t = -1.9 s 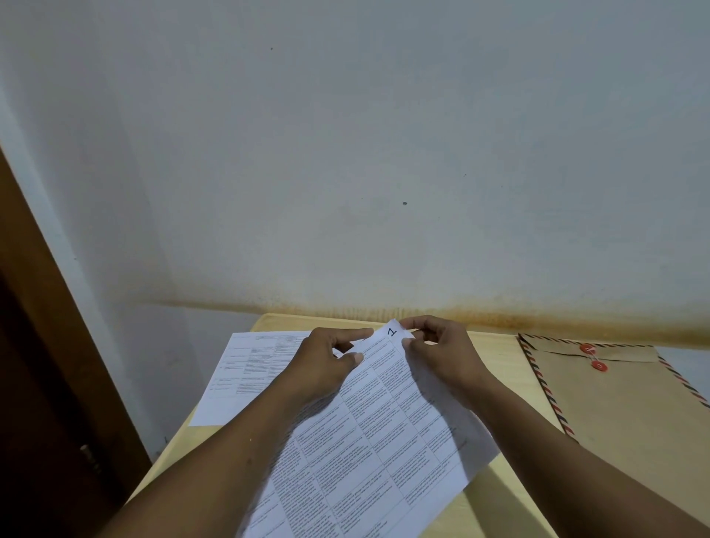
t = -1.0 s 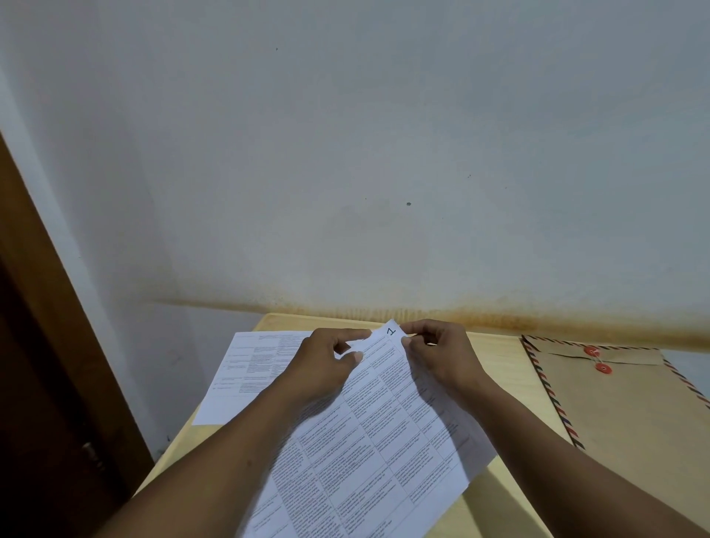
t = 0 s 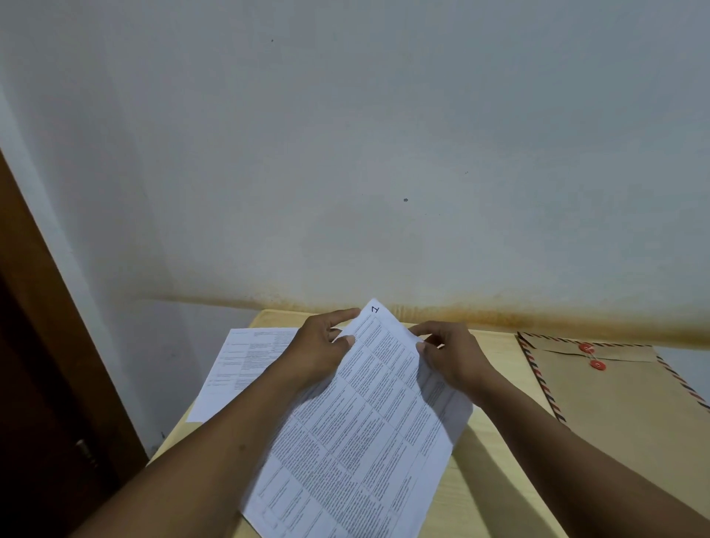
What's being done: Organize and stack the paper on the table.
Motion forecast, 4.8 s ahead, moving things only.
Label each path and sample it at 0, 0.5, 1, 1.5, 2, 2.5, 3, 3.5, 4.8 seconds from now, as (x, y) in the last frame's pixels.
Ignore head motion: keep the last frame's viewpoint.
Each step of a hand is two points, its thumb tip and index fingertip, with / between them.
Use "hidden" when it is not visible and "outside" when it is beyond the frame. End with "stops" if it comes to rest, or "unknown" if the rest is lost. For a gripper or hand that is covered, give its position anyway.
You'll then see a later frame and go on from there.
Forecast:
stack of printed pages marked 1: (353, 427) (350, 412) (353, 407) (353, 406) (354, 428) (350, 433) (346, 434) (345, 434) (343, 415)
left hand: (353, 338)/(361, 311) (331, 323)/(334, 292) (328, 318)/(330, 285) (324, 317)/(328, 283) (354, 336)/(368, 306) (353, 334)/(363, 313) (349, 325)/(355, 310) (350, 323)/(355, 309) (325, 307)/(330, 287)
right hand: (420, 344)/(406, 335) (440, 339)/(431, 329) (443, 358)/(445, 328) (439, 356)/(442, 327) (418, 317)/(400, 308) (404, 321)/(385, 318) (399, 321)/(382, 313) (397, 319)/(378, 314) (422, 328)/(414, 329)

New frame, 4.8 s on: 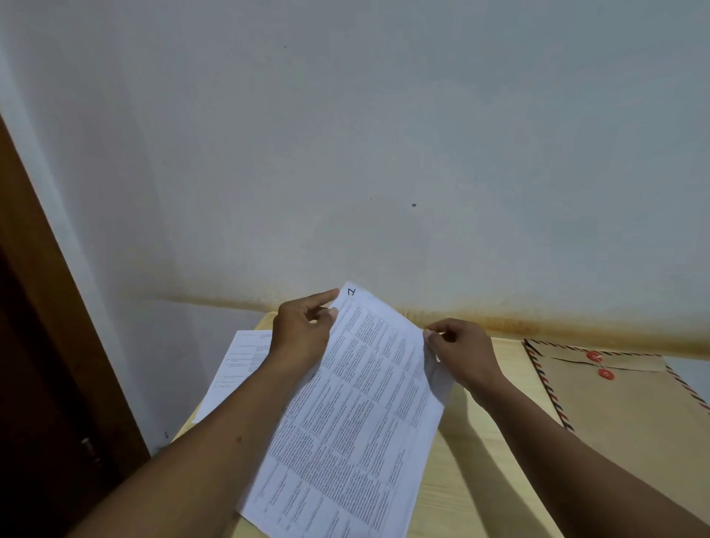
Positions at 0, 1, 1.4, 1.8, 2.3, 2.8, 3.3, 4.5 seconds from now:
stack of printed pages marked 1: (349, 419) (349, 408) (343, 408) (279, 467) (286, 464) (309, 458) (310, 458) (336, 438)
single printed sheet: (244, 357) (244, 357) (244, 357) (244, 357) (370, 374) (386, 374) (385, 368) hidden
left hand: (333, 311)/(338, 291) (325, 323)/(324, 287) (320, 317)/(319, 283) (295, 388)/(315, 362) (298, 377)/(317, 350) (320, 376)/(341, 347) (319, 377)/(339, 349) (339, 348)/(347, 311)
right hand: (430, 333)/(421, 334) (440, 354)/(444, 319) (433, 351)/(438, 319) (388, 369)/(387, 370) (377, 390)/(404, 376) (400, 397)/(408, 373) (402, 395)/(408, 360) (397, 359)/(393, 366)

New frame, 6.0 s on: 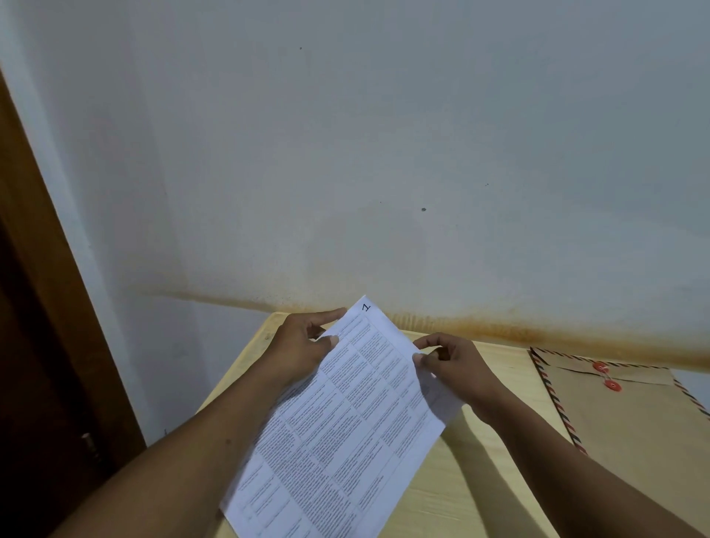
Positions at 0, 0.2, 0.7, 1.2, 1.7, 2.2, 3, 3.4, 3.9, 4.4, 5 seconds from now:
stack of printed pages marked 1: (338, 427) (344, 417) (359, 408) (357, 407) (357, 407) (356, 402) (355, 442) (355, 441) (355, 440) (356, 438) (369, 434)
left hand: (334, 336)/(345, 310) (329, 328)/(335, 299) (332, 326)/(339, 290) (328, 318)/(335, 286) (325, 317)/(330, 287) (329, 317)/(333, 283) (360, 339)/(372, 318) (362, 335)/(371, 311) (362, 330)/(367, 307) (364, 326)/(369, 314) (372, 338)/(383, 314)
right hand: (416, 355)/(413, 352) (436, 360)/(426, 351) (441, 367)/(448, 346) (438, 366)/(456, 342) (438, 367)/(443, 345) (435, 369)/(440, 350) (411, 333)/(396, 338) (413, 334)/(393, 335) (412, 333)/(394, 325) (410, 332)/(396, 327) (423, 330)/(407, 327)

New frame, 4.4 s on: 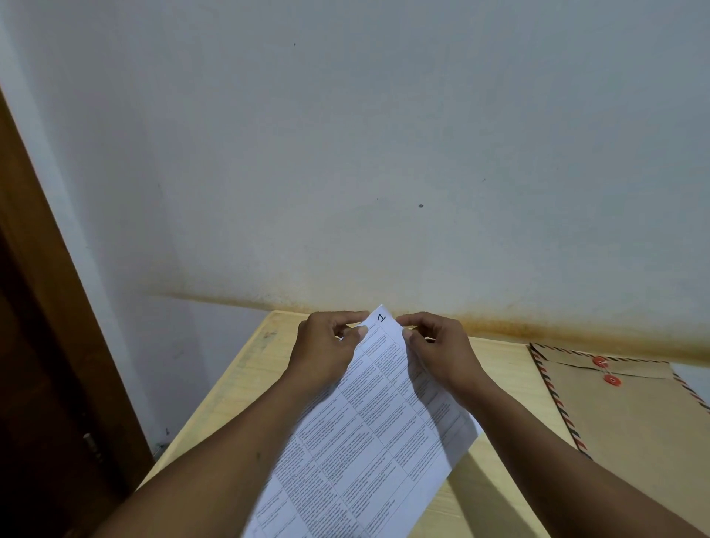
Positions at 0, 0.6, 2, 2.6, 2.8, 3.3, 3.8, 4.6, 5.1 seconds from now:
stack of printed pages marked 1: (355, 436) (368, 432) (394, 399) (387, 393) (386, 395) (385, 399) (392, 433) (399, 443) (422, 452)
left hand: (362, 324)/(366, 311) (370, 335)/(380, 311) (361, 314)/(359, 279) (350, 311)/(351, 275) (349, 308)/(350, 274) (352, 304)/(355, 278) (391, 330)/(404, 306) (410, 336)/(420, 316) (439, 342)/(452, 324)
right hand: (408, 329)/(393, 324) (420, 327)/(405, 324) (469, 349)/(492, 328) (465, 357)/(480, 324) (465, 358)/(474, 327) (464, 363)/(475, 334) (444, 327)/(432, 324) (460, 331)/(443, 330) (496, 348)/(478, 334)

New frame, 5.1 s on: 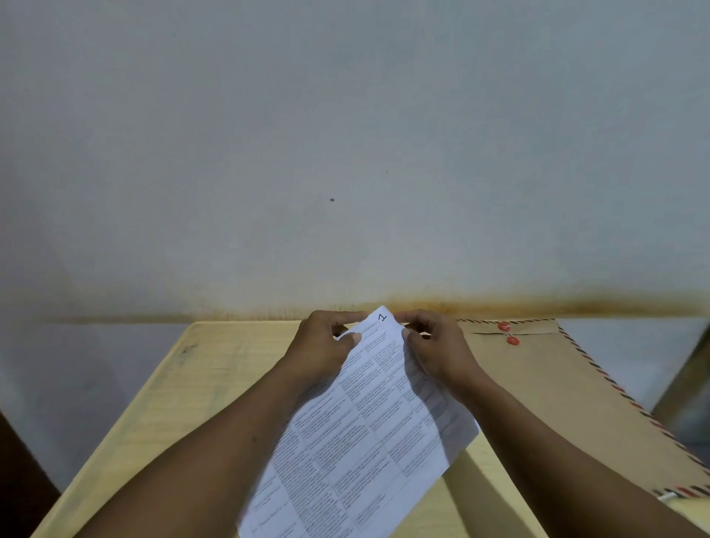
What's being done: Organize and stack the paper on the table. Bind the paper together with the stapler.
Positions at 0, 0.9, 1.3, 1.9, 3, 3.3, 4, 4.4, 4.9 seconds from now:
stack of printed pages marked 1: (348, 437) (416, 496) (469, 515) (458, 481) (415, 444) (413, 441) (397, 436) (366, 439) (364, 444)
light blue stapler: hidden hidden (659, 517) (582, 378) (476, 333) (469, 332) (471, 306) (401, 321) (354, 330)
left hand: (357, 330)/(368, 311) (442, 385)/(457, 370) (512, 412)/(531, 398) (487, 368)/(507, 352) (420, 343)/(433, 322) (419, 340)/(434, 320) (382, 335)/(389, 313) (294, 372)/(294, 354) (299, 375)/(300, 365)
right hand: (408, 327)/(392, 317) (512, 402)/(489, 387) outside/(617, 501) (578, 370)/(565, 385) (460, 333)/(456, 339) (456, 332)/(447, 339) (453, 305)/(455, 309) (398, 339)/(404, 317) (366, 337)/(357, 318)

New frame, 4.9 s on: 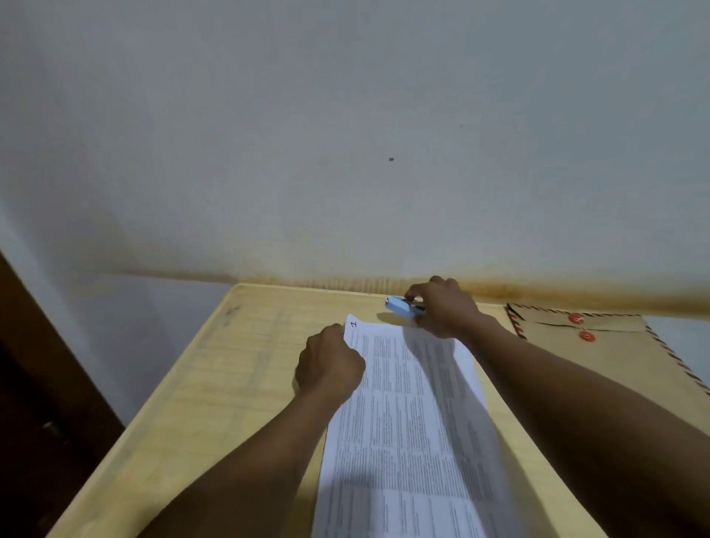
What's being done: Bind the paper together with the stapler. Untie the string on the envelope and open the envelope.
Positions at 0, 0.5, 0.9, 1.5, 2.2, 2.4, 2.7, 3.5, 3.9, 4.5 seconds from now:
light blue stapler: (404, 307) (405, 313) (419, 314) stops
brown string-tie envelope with striped border: (621, 372) (621, 372) (621, 372) (640, 393) (661, 497) (655, 488) (645, 483) (654, 502) (651, 487) (672, 490)
left hand: (342, 351)/(344, 339) (356, 347)/(352, 345) (423, 320)/(419, 303) (558, 333)/(550, 308) (542, 391)/(533, 375) (529, 390)/(531, 378) (499, 378)/(522, 377) (503, 381)/(523, 371) stops
right hand: (415, 316)/(406, 294) (415, 320)/(408, 300) (501, 320)/(500, 301) (600, 334)/(593, 325) (589, 368)/(583, 368) (554, 351)/(563, 365) (557, 354)/(561, 358) (597, 383)/(599, 383) (563, 341)/(562, 351) (582, 379)/(588, 376)

